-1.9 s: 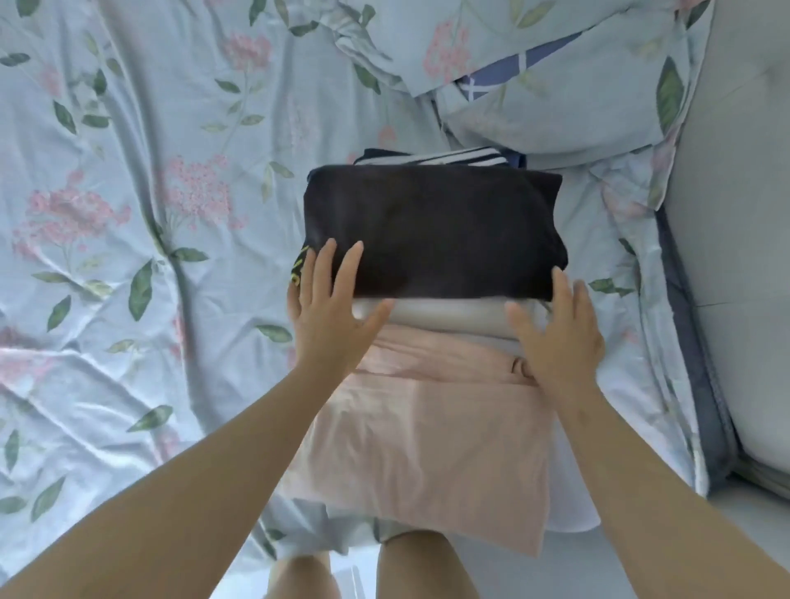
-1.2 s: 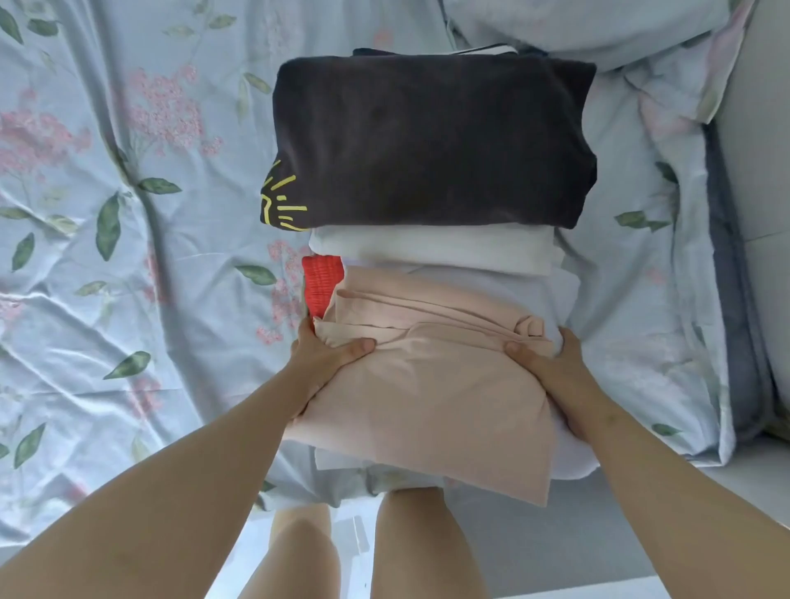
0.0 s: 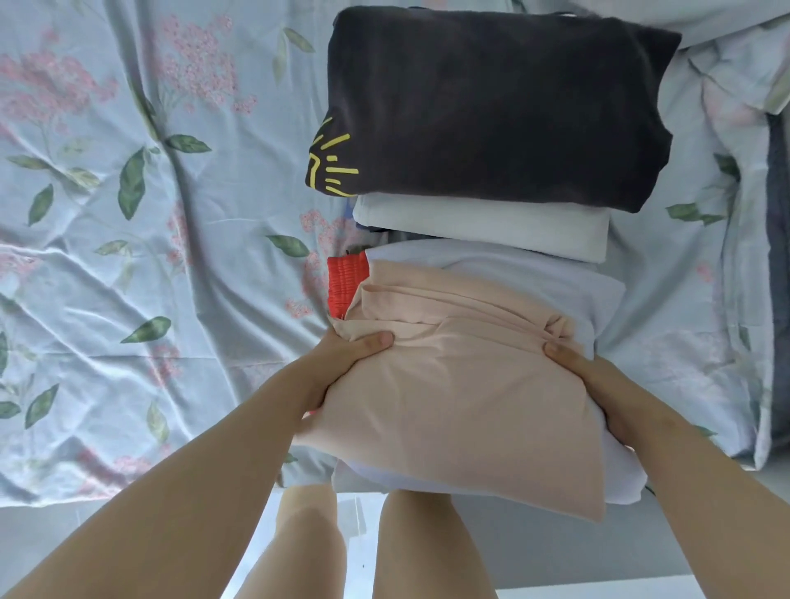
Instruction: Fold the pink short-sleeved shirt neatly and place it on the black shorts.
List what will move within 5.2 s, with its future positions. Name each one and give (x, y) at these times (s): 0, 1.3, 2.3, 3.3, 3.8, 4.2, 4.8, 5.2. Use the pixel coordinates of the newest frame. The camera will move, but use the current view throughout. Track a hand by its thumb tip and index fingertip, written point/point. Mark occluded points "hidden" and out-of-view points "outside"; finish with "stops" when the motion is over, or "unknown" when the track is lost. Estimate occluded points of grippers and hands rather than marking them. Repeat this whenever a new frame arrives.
folded clothes stack with peach-pink top: (469, 374) outside outside outside outside outside outside outside
left hand: (401, 337)/(384, 321) outside unknown
right hand: (536, 344)/(537, 333) outside outside outside outside outside outside outside

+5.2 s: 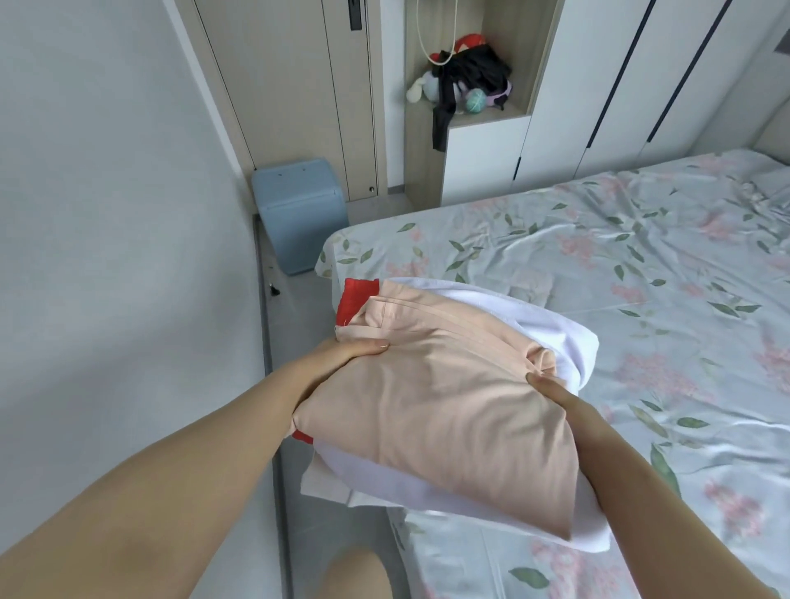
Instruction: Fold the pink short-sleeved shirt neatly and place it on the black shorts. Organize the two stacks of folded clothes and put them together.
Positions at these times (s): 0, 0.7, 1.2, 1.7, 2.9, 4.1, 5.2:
folded clothes stack with peach-pink top: (451, 408) (417, 250) (416, 263) (414, 301) (427, 303) stops
left hand: (392, 346)/(383, 341) (384, 215)/(383, 217) (404, 221)/(405, 223) (401, 272)/(400, 262) outside outside outside
right hand: (518, 381)/(510, 387) (451, 231)/(453, 244) (446, 256)/(450, 275) (427, 317)/(455, 338) outside unknown

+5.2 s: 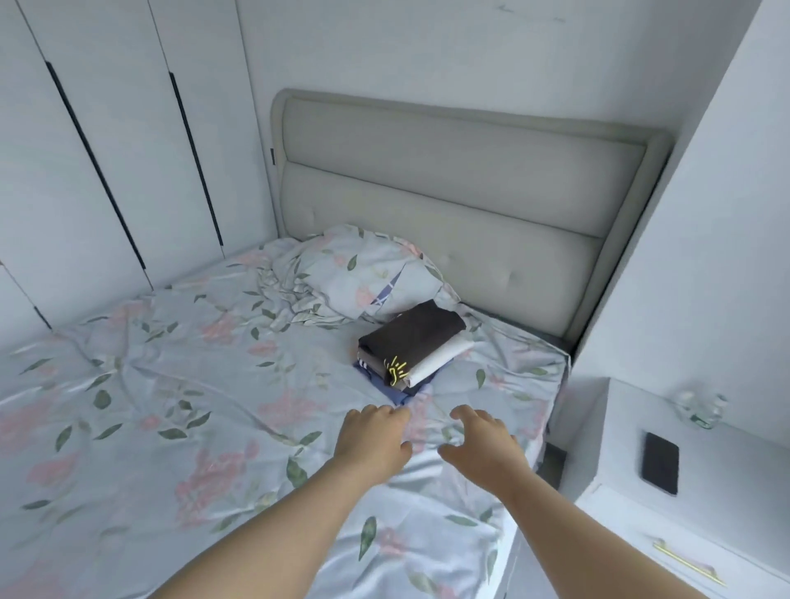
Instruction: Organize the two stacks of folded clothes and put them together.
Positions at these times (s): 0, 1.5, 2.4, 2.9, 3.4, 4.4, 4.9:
folded clothes stack with black top: (411, 348) (412, 348) (417, 370) (421, 381) (388, 444) hidden hidden
left hand: (407, 433)/(402, 412) (392, 340)/(375, 367) (391, 376)/(394, 387) (388, 388)/(393, 400) (345, 476)/(354, 483) unknown
right hand: (441, 441)/(449, 406) (423, 323)/(424, 330) (424, 341)/(422, 346) (429, 347)/(429, 362) (392, 392)/(386, 404) unknown

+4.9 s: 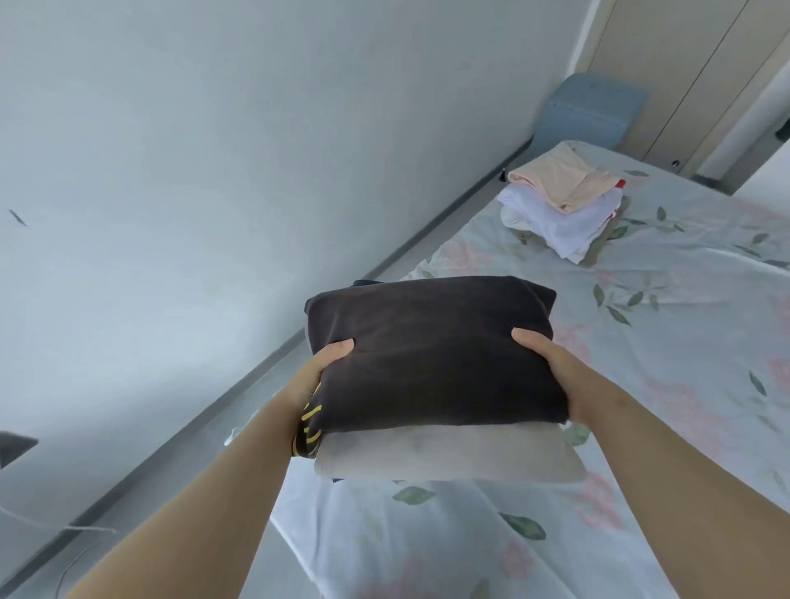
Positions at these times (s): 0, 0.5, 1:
folded clothes stack with black top: (434, 371) (453, 273) (445, 292)
left hand: (353, 337)/(358, 351) (396, 268)/(397, 280) (424, 307)/(403, 321)
right hand: (506, 332)/(495, 348) (493, 231)/(497, 242) (432, 284)/(454, 265)

